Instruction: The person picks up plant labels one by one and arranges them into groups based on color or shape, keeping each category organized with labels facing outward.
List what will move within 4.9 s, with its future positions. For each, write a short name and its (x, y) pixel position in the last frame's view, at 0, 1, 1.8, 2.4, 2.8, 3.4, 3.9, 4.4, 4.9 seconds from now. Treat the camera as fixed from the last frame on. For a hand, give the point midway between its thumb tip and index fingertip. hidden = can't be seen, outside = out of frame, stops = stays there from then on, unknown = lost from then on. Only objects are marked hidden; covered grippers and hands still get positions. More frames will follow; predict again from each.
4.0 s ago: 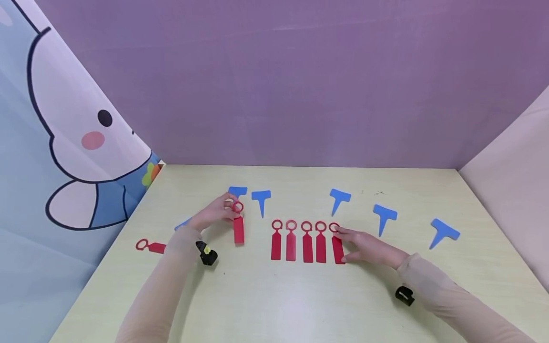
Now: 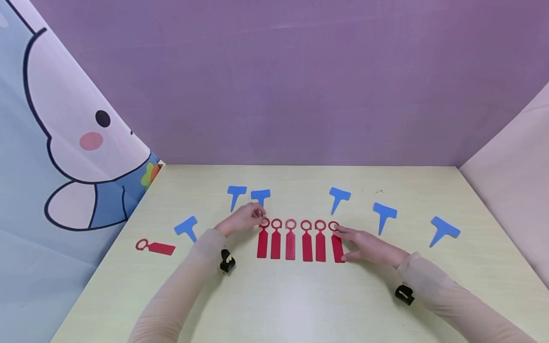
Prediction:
left hand: (265, 220) (238, 220) (210, 228) (181, 232) (169, 234) (157, 237) (151, 242) (149, 245) (148, 246)

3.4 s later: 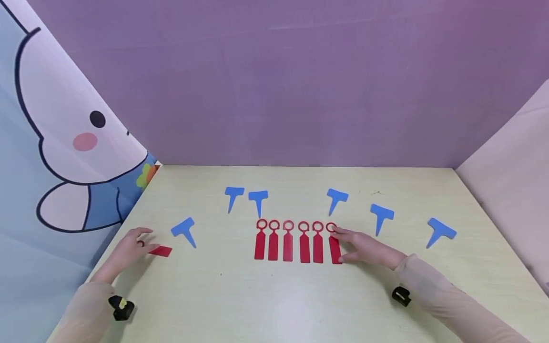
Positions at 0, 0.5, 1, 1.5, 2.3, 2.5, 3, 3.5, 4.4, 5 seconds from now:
red ring-top plant label: (154, 250) (154, 250) (154, 249) (154, 248) (154, 248) (154, 248) (154, 248) (154, 246) (161, 242) (173, 235)
left hand: (153, 239) (148, 243) (145, 247) (145, 248) (145, 248) (145, 248) (147, 250) (144, 250) (143, 242) (153, 228)

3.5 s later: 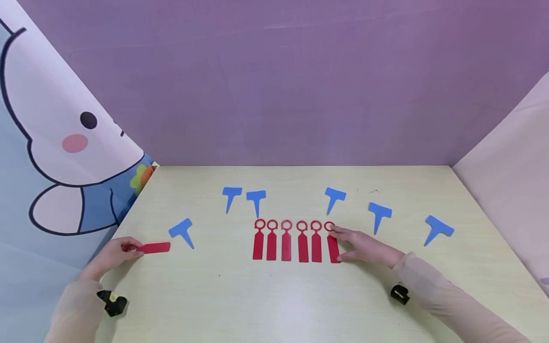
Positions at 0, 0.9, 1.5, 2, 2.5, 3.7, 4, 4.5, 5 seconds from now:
red ring-top plant label: (151, 248) (159, 244) (170, 236) (190, 232) (207, 231) (233, 233) (238, 236) (242, 239) (244, 241)
left hand: (141, 252) (140, 244) (150, 230) (173, 219) (196, 211) (233, 213) (238, 216) (246, 219) (249, 221)

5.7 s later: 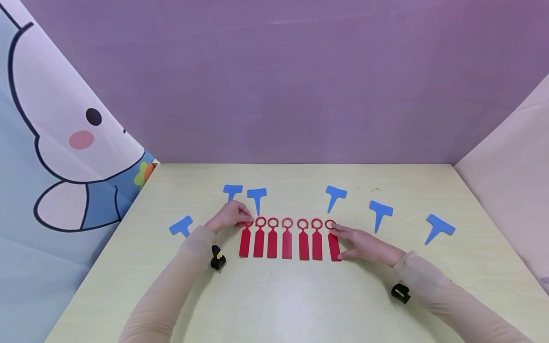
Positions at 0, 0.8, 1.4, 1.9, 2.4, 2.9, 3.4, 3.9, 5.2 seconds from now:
left hand: (251, 220) (251, 220) (247, 217) (238, 214) (226, 215) (207, 216) (193, 218) (183, 220) (180, 223)

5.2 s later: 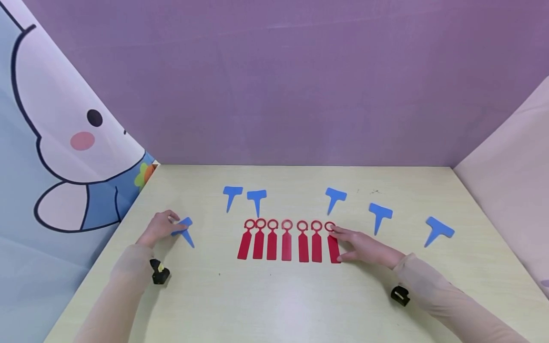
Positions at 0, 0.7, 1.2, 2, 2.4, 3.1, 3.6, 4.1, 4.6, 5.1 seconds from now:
blue T-shaped plant label: (183, 229) (183, 228) (184, 228) (184, 228) (184, 231) (199, 239) (210, 248) (214, 256) (218, 261) (219, 266)
left hand: (179, 224) (182, 225) (181, 225) (183, 222) (184, 221) (199, 228) (210, 236) (216, 244) (220, 251) (222, 255)

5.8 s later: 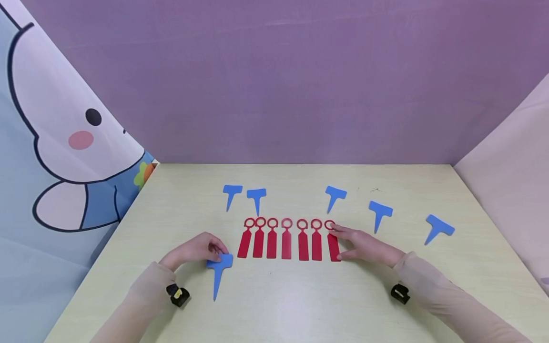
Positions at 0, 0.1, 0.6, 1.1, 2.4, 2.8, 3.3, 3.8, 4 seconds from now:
left hand: (223, 258) (223, 258) (223, 258) (223, 259) (225, 232) (226, 219) (228, 205) (229, 194) (231, 191)

